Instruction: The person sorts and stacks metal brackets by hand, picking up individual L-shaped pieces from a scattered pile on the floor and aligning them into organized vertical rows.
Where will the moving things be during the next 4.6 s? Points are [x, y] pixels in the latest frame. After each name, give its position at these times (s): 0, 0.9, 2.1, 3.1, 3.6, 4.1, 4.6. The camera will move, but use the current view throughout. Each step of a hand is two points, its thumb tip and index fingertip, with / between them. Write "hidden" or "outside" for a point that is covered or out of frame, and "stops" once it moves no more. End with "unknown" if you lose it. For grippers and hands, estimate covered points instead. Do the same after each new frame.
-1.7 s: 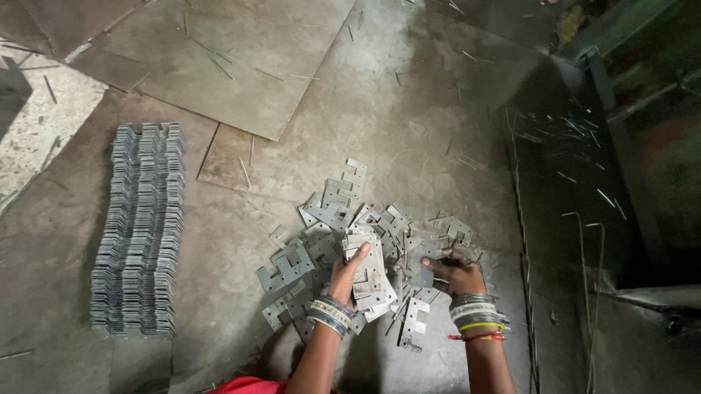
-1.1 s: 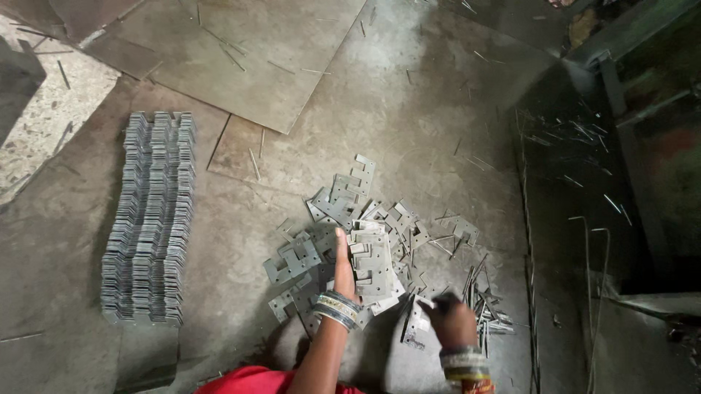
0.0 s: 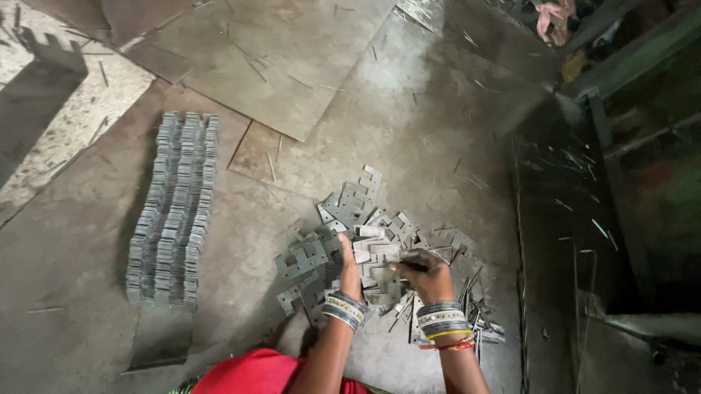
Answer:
bunch of notched metal brackets: [376, 268] [384, 275] [128, 296] [209, 308] [169, 299] [172, 299] [176, 293]
left hand: [339, 237]/[373, 236] [345, 251]/[370, 251] [144, 290]/[119, 277] [187, 321]/[203, 289] [156, 325]/[82, 265] [170, 327]/[108, 268] [153, 318]/[123, 258]
right hand: [394, 267]/[399, 258] [419, 270]/[432, 266] [295, 196]/[299, 196] [227, 333]/[227, 287] [197, 322]/[228, 250] [215, 330]/[229, 299] [200, 278]/[257, 271]

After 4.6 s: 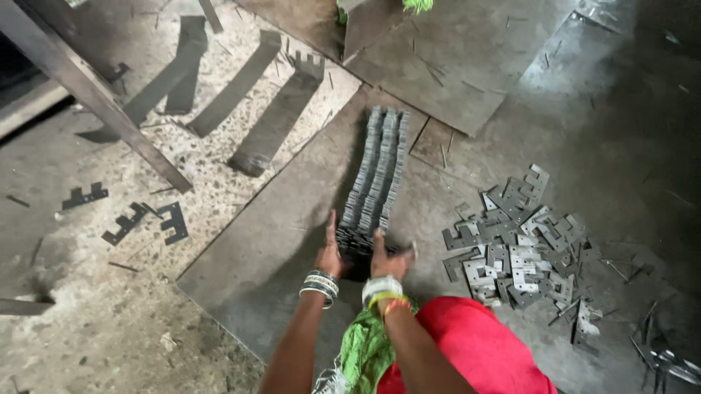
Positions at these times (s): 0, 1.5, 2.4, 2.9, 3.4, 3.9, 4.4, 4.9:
bunch of notched metal brackets: [357, 244] [360, 244] [360, 253] [354, 242] [366, 245] [367, 224] [371, 215] [367, 212]
left hand: [342, 258]/[330, 211] [342, 253]/[336, 215] [335, 256]/[331, 220] [336, 264]/[331, 215] [350, 258]/[342, 216] [354, 235]/[345, 198] [370, 232]/[334, 186] [359, 213]/[332, 189]
right hand: [376, 236]/[414, 244] [353, 260]/[384, 245] [368, 264]/[401, 240] [366, 256]/[403, 225] [362, 259]/[398, 242] [368, 237]/[403, 225] [383, 244]/[404, 207] [382, 239]/[396, 203]

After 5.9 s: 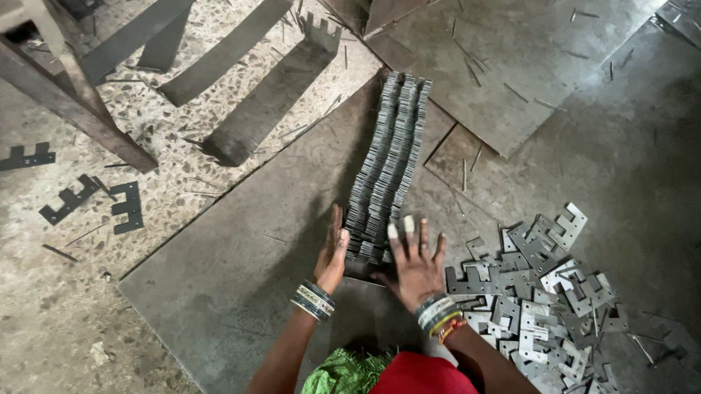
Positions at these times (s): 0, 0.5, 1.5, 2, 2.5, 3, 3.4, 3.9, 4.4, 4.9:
left hand: [345, 233]/[333, 207] [345, 226]/[332, 201] [351, 212]/[344, 192] [335, 203]/[338, 219] [440, 220]/[435, 204] [468, 298]/[477, 277] [470, 272]/[467, 267] [500, 257]/[497, 250] [508, 250]/[503, 246] [508, 264]/[494, 243]
right hand: [372, 273]/[393, 225] [374, 271]/[425, 217] [370, 267]/[413, 225] [391, 289]/[422, 246] outside outside outside outside stops

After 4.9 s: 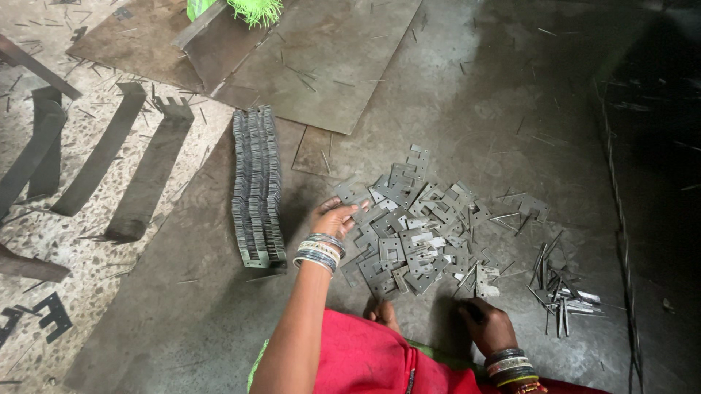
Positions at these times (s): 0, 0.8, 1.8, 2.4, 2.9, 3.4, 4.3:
bunch of notched metal brackets: [354, 199] [422, 267] [337, 203] [334, 201] [334, 205] [344, 206] [348, 207]
notched metal bracket: hidden hidden hidden hidden [385, 198] [373, 205] [376, 213]
left hand: [355, 209]/[341, 199] [430, 275]/[422, 254] [345, 197]/[339, 187] [339, 195]/[332, 186] [344, 199]/[333, 189] [360, 206]/[348, 192] [365, 211]/[352, 191]
right hand: [462, 311]/[466, 301] [449, 295]/[443, 287] [421, 239]/[423, 229] [401, 227]/[386, 217] [400, 226]/[379, 210] [381, 207]/[388, 203] [380, 191]/[382, 199]

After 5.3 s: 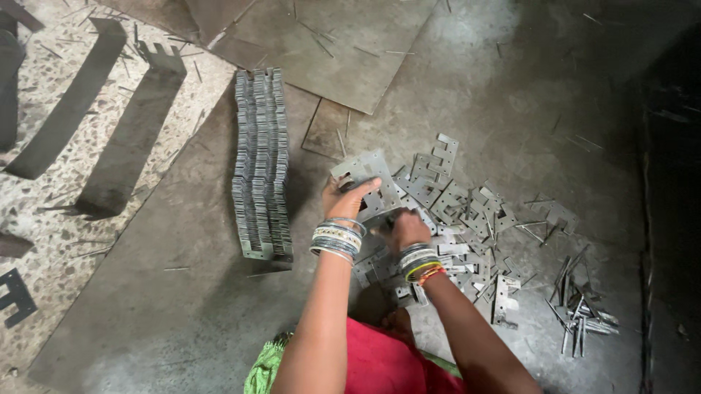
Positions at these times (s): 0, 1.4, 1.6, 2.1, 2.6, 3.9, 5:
bunch of notched metal brackets: [367, 183] [379, 178] [376, 188] [389, 194] [389, 189] [399, 195] [383, 200]
left hand: [378, 182]/[360, 168] [390, 188]/[378, 181] [390, 188]/[378, 178] [398, 198]/[388, 183] [392, 187]/[385, 179] [403, 199]/[399, 188] [394, 181]/[397, 186]
right hand: [377, 233]/[396, 221] [426, 185]/[424, 182] [422, 190]/[422, 181] [421, 194]/[420, 183] [406, 207]/[404, 199] [414, 226]/[417, 207] [435, 262]/[447, 253]

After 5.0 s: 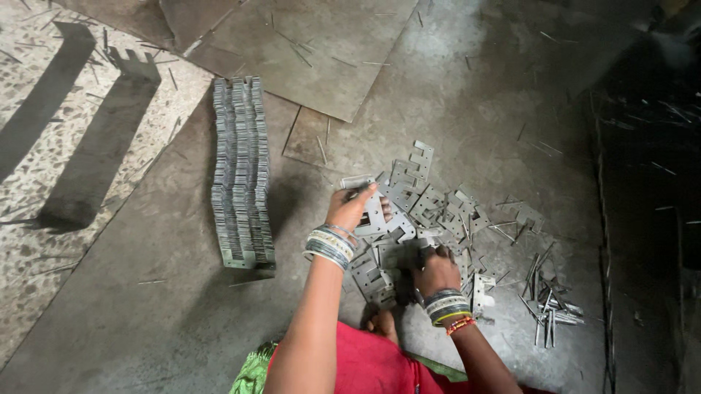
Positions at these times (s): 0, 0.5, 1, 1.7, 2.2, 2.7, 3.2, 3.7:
bunch of notched metal brackets: [365, 205] [374, 212] [381, 204] [401, 232] [389, 223] [396, 224] [392, 214] [392, 219]
left hand: [375, 186]/[378, 191] [379, 178]/[384, 195] [387, 183]/[390, 196] [383, 182]/[419, 210] [377, 178]/[380, 197] [370, 176]/[380, 194] [376, 175]/[401, 189] [404, 192]/[401, 190]
right hand: [414, 265]/[425, 255] [414, 267]/[430, 256] [419, 266]/[434, 261] [422, 251]/[432, 248] [450, 233]/[448, 220] [436, 252]/[435, 239] [433, 296]/[423, 276] [445, 240]/[447, 231]

